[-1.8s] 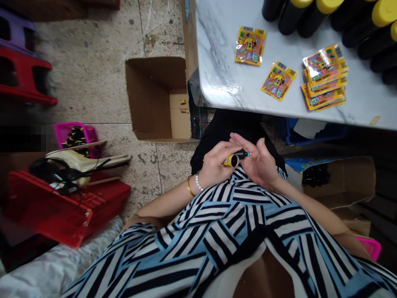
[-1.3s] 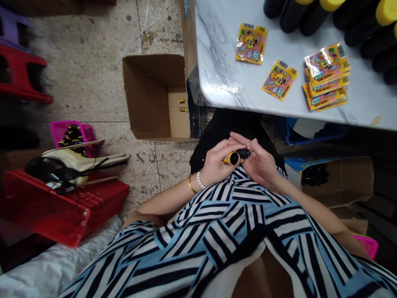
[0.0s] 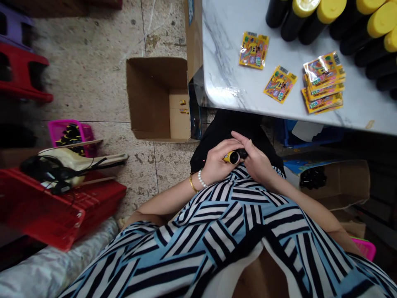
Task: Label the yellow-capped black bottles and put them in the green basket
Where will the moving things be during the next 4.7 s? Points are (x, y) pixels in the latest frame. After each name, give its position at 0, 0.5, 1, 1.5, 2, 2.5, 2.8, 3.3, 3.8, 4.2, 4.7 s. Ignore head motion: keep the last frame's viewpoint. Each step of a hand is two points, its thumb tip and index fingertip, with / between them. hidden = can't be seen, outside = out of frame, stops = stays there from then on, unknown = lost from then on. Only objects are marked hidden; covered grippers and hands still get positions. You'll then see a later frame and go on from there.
black bottle with yellow cap: (243, 154) (233, 152) (225, 153) (235, 154) (247, 151) (241, 150) (238, 148) (238, 148) (239, 154) (235, 157) (230, 154)
yellow printed label sleeve: (231, 157) (220, 155) (212, 157) (224, 158) (218, 157) (224, 156) (224, 152) (223, 150) (232, 154) (227, 157) (224, 154)
left hand: (245, 159)/(247, 147) (238, 162)/(239, 147) (229, 164)/(229, 147) (236, 160)/(238, 147) (225, 163)/(224, 159) (229, 167)/(231, 149) (230, 164)/(228, 137) (229, 162)/(221, 147) (237, 163)/(230, 150) (235, 163)/(232, 153) (221, 160)/(228, 145)
right hand: (247, 138)/(233, 133) (253, 135)/(237, 136) (238, 156)/(247, 161) (235, 148)/(230, 148) (247, 143)/(241, 148) (243, 142)/(236, 141) (243, 143)/(238, 140) (242, 145)/(239, 139) (240, 150)/(233, 147) (236, 154)/(236, 151) (234, 154)/(232, 138)

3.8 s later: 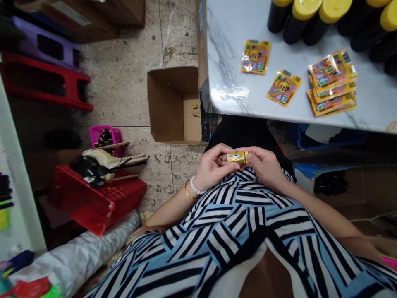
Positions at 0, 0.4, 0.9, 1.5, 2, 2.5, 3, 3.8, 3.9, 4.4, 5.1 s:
black bottle with yellow cap: (243, 157) (239, 161) (234, 158) (234, 175) (234, 163) (234, 164) (239, 158) (241, 153) (243, 152) (244, 164) (307, 194)
yellow printed label sleeve: (236, 157) (232, 160) (228, 158) (231, 173) (230, 158) (230, 159) (234, 155) (236, 151) (239, 151) (238, 158) (291, 189)
left hand: (240, 166)/(235, 154) (238, 167)/(237, 156) (224, 164)/(232, 149) (223, 169)/(235, 162) (226, 160)/(233, 160) (229, 155)/(236, 160) (233, 154)/(238, 155) (231, 153)/(236, 142) (233, 151)/(233, 144) (239, 161)/(228, 146) (283, 192)/(264, 178)
right hand: (243, 154)/(237, 151) (240, 158)/(240, 155) (237, 158)/(236, 142) (235, 176)/(236, 166) (240, 163)/(240, 155) (238, 165)/(233, 157) (238, 165)/(243, 153) (240, 162)/(246, 148) (241, 162)/(249, 148) (245, 173)/(249, 161) (302, 203)/(331, 180)

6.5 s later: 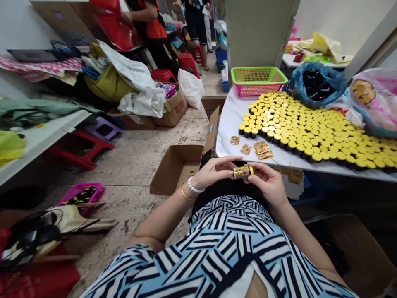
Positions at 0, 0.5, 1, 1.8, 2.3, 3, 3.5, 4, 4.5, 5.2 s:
black bottle with yellow cap: (247, 171) (235, 174) (235, 175) (237, 175) (236, 174) (235, 180) (234, 178) (231, 178) (230, 179) (233, 176)
yellow printed label sleeve: (241, 172) (230, 173) (230, 175) (232, 173) (231, 172) (233, 177) (232, 173) (231, 173) (229, 175) (232, 172)
left hand: (236, 172)/(243, 159) (241, 174)/(240, 170) (239, 178)/(238, 172) (237, 173)/(236, 172) (234, 173)/(236, 173) (230, 172)/(236, 175) (232, 170)/(233, 177) (230, 167)/(233, 177) (231, 169)/(231, 180) (232, 168)/(235, 177)
right hand: (248, 176)/(248, 164) (239, 180)/(239, 169) (237, 181)/(236, 172) (237, 177)/(237, 173) (240, 175)/(237, 168) (238, 179)/(236, 177) (236, 181)/(236, 174) (236, 180)/(233, 176) (235, 181)/(234, 178) (236, 179)/(235, 174)

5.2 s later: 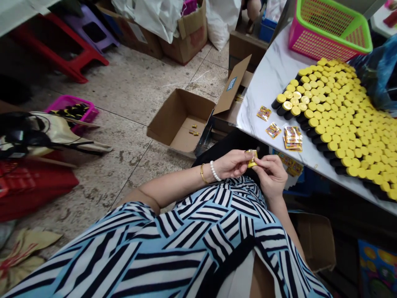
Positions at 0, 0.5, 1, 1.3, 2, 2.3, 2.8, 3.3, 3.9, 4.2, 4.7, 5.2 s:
black bottle with yellow cap: (252, 162) (250, 162) (249, 163) (250, 161) (245, 150) (247, 147) (242, 147) (242, 147) (238, 149) (240, 149) (240, 149) (243, 147)
yellow printed label sleeve: (252, 156) (251, 157) (251, 158) (251, 157) (242, 149) (243, 147) (239, 147) (239, 146) (235, 148) (234, 148) (236, 148) (241, 146)
left hand: (257, 153)/(252, 163) (253, 150)/(249, 163) (254, 154)/(249, 164) (251, 153)/(251, 163) (243, 153)/(246, 146) (246, 152)/(250, 143) (238, 149)/(243, 143) (240, 149)/(242, 141) (236, 151)/(237, 147) (236, 150)/(236, 146) (238, 152)/(240, 149) (239, 146)/(234, 144)
right hand: (254, 167)/(255, 161) (253, 166)/(254, 162) (249, 167)/(253, 163) (252, 166)/(254, 165) (244, 159)/(249, 147) (247, 150)/(249, 146) (242, 150)/(243, 148) (241, 152)/(245, 147) (239, 155)/(242, 147) (240, 155)/(243, 148) (239, 153)/(241, 148) (241, 153)/(246, 146)

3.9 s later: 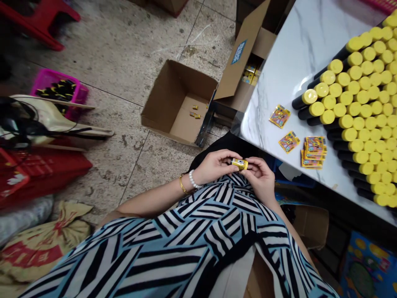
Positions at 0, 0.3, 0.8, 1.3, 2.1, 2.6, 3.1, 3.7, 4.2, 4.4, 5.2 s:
black bottle with yellow cap: (243, 165) (244, 165) (244, 165) (248, 163) (251, 163) (253, 167) (253, 168) (253, 176) (250, 174) (251, 173) (248, 177)
yellow printed label sleeve: (238, 163) (237, 163) (240, 163) (245, 160) (246, 159) (247, 162) (247, 163) (249, 168) (247, 166) (247, 166) (245, 169)
left hand: (240, 170)/(241, 160) (239, 170)/(240, 160) (242, 171)/(244, 164) (244, 163)/(237, 156) (247, 153)/(242, 156) (246, 166)/(240, 162) (245, 167)/(240, 160) (245, 165)/(240, 166) (250, 172)/(245, 169) (248, 166)/(243, 167) (240, 173)/(243, 167)
right hand: (243, 172)/(248, 161) (244, 173)/(248, 163) (243, 171)/(246, 163) (246, 171)/(252, 161) (246, 170)/(252, 155) (252, 171)/(254, 160) (252, 174)/(254, 160) (252, 180)/(252, 167) (246, 181)/(250, 163) (246, 180)/(252, 163) (252, 177)/(248, 170)

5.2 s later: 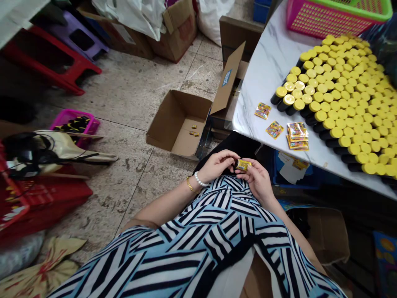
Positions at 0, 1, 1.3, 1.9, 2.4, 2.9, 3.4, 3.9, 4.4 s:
black bottle with yellow cap: (244, 166) (240, 168) (244, 165) (239, 172) (246, 168) (262, 163) (246, 170) (238, 168) (242, 168)
yellow printed label sleeve: (243, 165) (238, 169) (240, 165) (234, 175) (235, 173) (251, 116) (209, 133) (194, 124) (194, 124)
left hand: (236, 160)/(239, 157) (234, 161)/(231, 165) (234, 165)/(235, 160) (229, 174)/(232, 174) (224, 176)/(230, 175) (247, 135)/(259, 122) (241, 172)/(247, 163) (238, 172)/(241, 168) (242, 175)/(246, 166)
right hand: (247, 165)/(244, 160) (243, 168)/(241, 161) (245, 167)/(243, 160) (240, 170)/(236, 168) (249, 166)/(248, 161) (264, 166)/(265, 156) (257, 156)/(248, 157) (238, 151)/(233, 160) (245, 147)/(236, 159)

